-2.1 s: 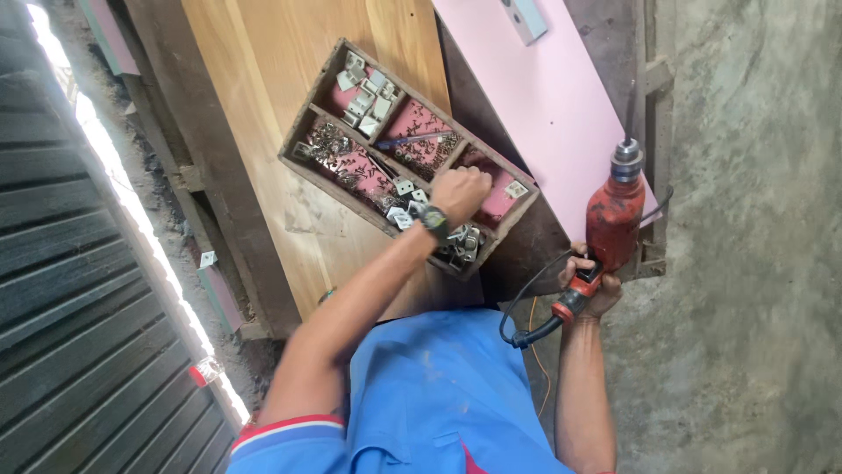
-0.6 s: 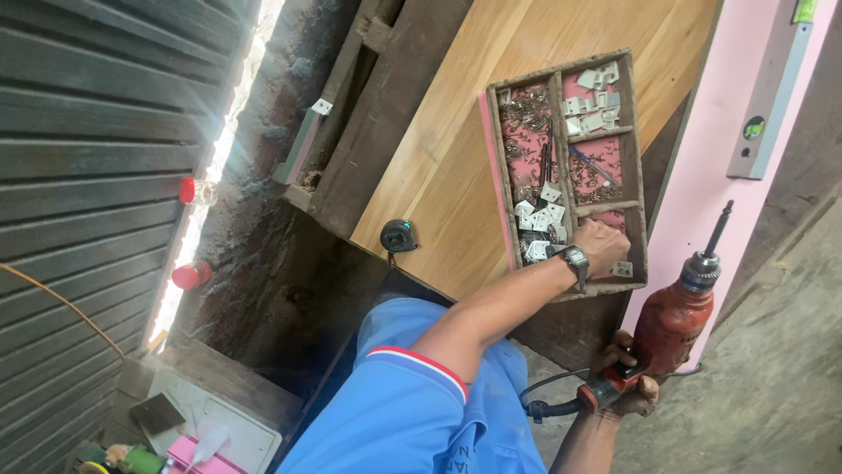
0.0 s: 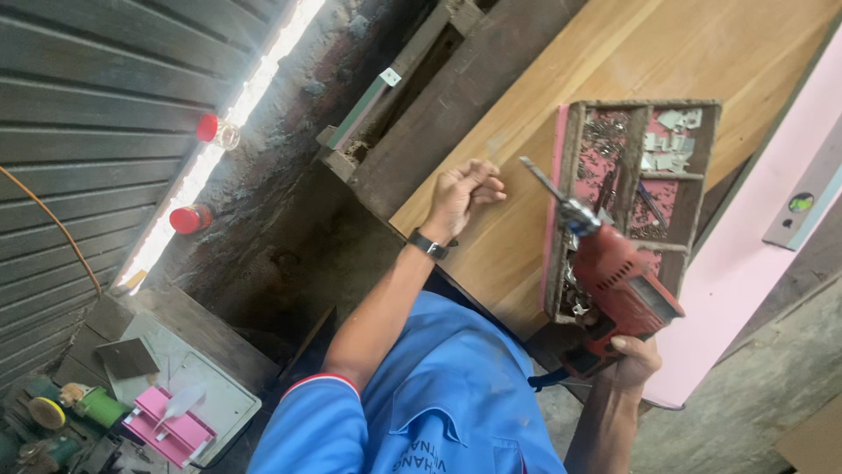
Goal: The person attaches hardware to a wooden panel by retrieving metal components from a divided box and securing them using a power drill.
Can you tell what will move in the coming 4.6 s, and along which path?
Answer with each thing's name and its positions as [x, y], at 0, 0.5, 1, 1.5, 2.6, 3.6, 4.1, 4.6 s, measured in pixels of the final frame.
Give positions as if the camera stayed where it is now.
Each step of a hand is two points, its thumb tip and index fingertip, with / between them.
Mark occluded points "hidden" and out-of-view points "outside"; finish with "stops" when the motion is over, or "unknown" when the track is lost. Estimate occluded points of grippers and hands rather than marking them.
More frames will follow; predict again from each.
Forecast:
red power drill: [618, 283] [537, 229] [529, 190] [572, 59] [507, 1] [501, 0] [497, 2] [504, 20]
long dark drill bit: [542, 179] [433, 157] [432, 145] [440, 91] [405, 47] [402, 55] [404, 73] [409, 95]
small screw: hidden [408, 142] [404, 129] [412, 97] [392, 53] [389, 61] [390, 84] [395, 108]
left hand: [488, 164]/[497, 172] [399, 131]/[409, 142] [395, 117]/[404, 125] [389, 104]/[369, 74] [381, 94]/[379, 66] [379, 96]/[376, 75] [377, 105]/[377, 82] [373, 102]/[375, 85]
right hand: [615, 342]/[620, 290] [524, 285]/[541, 236] [524, 237]/[536, 197] [619, 79]/[606, 61] [543, 1]/outside outside outside [544, 9]/[531, 11]

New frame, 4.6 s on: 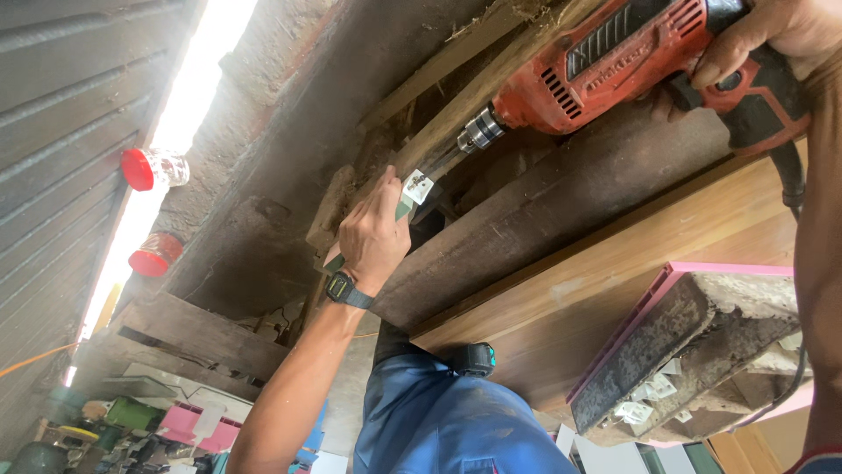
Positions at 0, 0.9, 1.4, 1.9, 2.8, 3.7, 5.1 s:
red power drill: [618, 63] hidden hidden [623, 74] [620, 65] hidden [673, 421]
long dark drill bit: [442, 159] hidden hidden [438, 161] [440, 157] hidden [724, 350]
left hand: [394, 203]/[399, 187] [402, 201]/[398, 183] [394, 205]/[399, 184] [388, 205]/[398, 187] [390, 203]/[398, 187] [393, 216]/[382, 189] [374, 210]/[362, 206]

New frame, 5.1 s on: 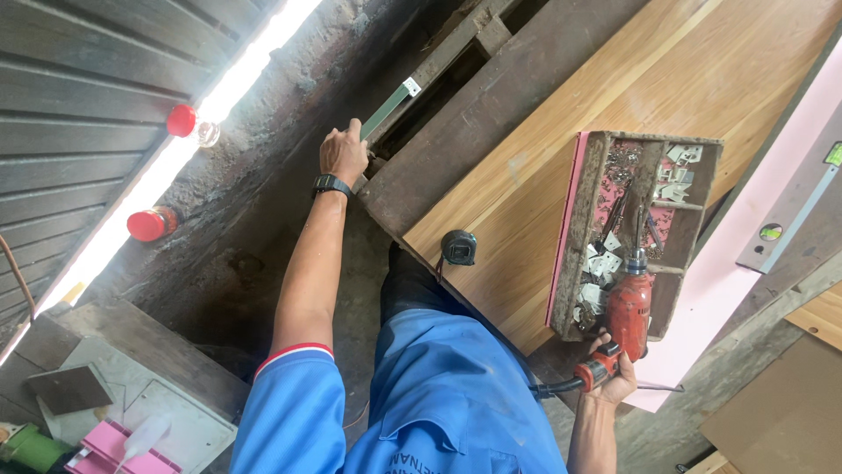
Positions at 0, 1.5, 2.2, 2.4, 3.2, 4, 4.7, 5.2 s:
red power drill: [628, 316] [589, 353] [602, 395] [628, 417] [676, 377] [682, 357] [678, 355] [676, 351]
long dark drill bit: [638, 232] [564, 273] [556, 194] [539, 200] [523, 203] stops
left hand: [364, 142]/[357, 132] [577, 253]/[581, 301] [564, 199]/[551, 221] [531, 204]/[518, 201] [573, 232]/[580, 219] [607, 180]/[599, 176] [594, 186]/[599, 183] [633, 175]/[650, 171]
right hand: [623, 353]/[615, 330] [570, 410]/[586, 353] [582, 443]/[596, 394] [593, 457]/[620, 412] [657, 404]/[668, 373] [660, 366]/[655, 354] [657, 366]/[655, 351] [653, 364]/[650, 349]

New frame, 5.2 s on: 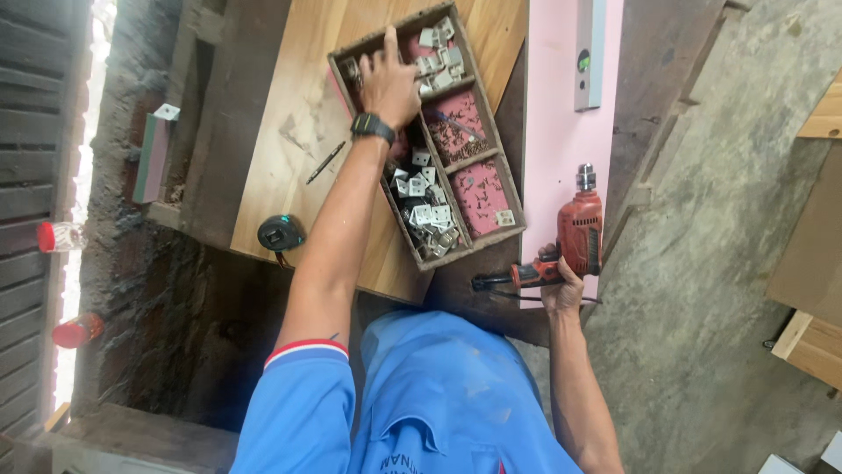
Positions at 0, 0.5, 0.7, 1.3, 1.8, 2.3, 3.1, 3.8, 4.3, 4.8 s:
small white angle bracket: [421, 158] [398, 165] [388, 168] [359, 177] [270, 217] [161, 234] [164, 183] [169, 180] [172, 180] [184, 189]
left hand: [407, 88]/[425, 75] [415, 172]/[405, 154] [413, 165]/[408, 149] [369, 179]/[352, 163] [285, 211]/[282, 209] [165, 233]/[171, 245] [170, 182]/[161, 187] [169, 180]/[147, 172] [168, 184]/[158, 163] [180, 183]/[183, 180]

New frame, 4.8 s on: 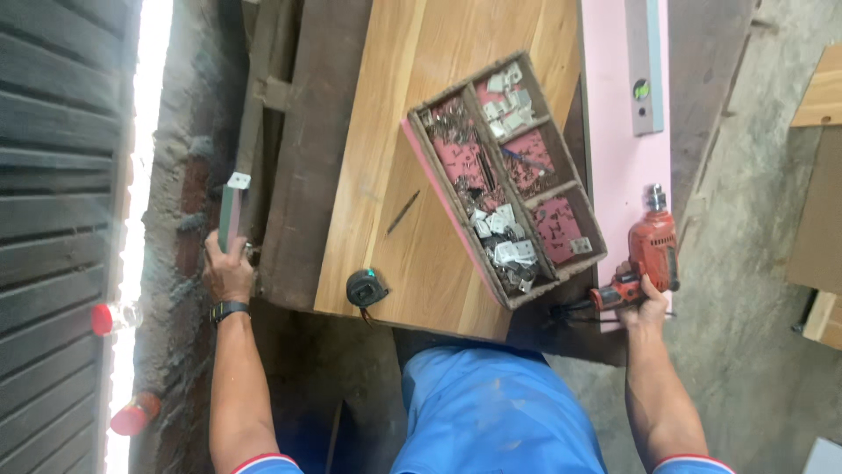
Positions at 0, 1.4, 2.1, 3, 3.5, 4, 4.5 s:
small white angle bracket: [250, 249] [245, 243] [246, 242] [252, 247] [234, 257] [204, 265] [232, 267]
left hand: [243, 242]/[246, 240] [235, 242]/[244, 233] [239, 241]/[247, 237] [240, 249]/[244, 239] [220, 262]/[220, 252] [194, 271]/[187, 264] [214, 277]/[212, 275]

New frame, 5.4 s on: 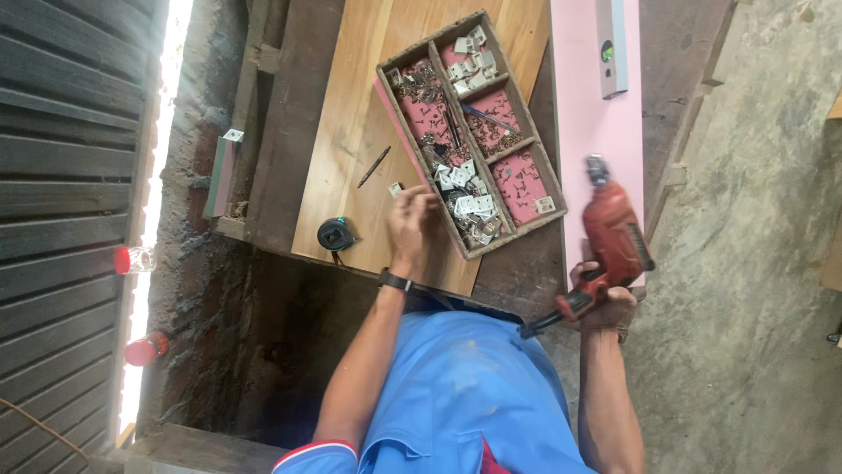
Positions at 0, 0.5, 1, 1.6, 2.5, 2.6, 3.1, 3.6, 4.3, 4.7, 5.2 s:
red power drill: [614, 237] [450, 251] [401, 269] [406, 253] [573, 320] [590, 311] [624, 218] [620, 182] [622, 181] [627, 177] [583, 235]
long dark drill bit: [374, 166] [374, 166] [374, 166] [374, 166] [377, 149] [375, 151] [368, 159] stops
left hand: [420, 195]/[424, 187] [354, 188]/[375, 204] [327, 182]/[342, 212] [330, 149]/[343, 183] [379, 155]/[369, 140] [401, 135]/[395, 120] [471, 191]/[451, 172] [441, 140]/[436, 126] [456, 179]/[459, 181] [460, 168]/[460, 167] [429, 165]/[426, 168]
right hand: [606, 291]/[604, 243] [468, 321]/[462, 253] [405, 335]/[412, 258] [396, 318]/[405, 271] [541, 369]/[556, 315] [559, 361]/[572, 309] [618, 265]/[610, 223] [615, 207]/[594, 203] [601, 223]/[642, 232] [623, 203]/[614, 203] [597, 275]/[578, 249]

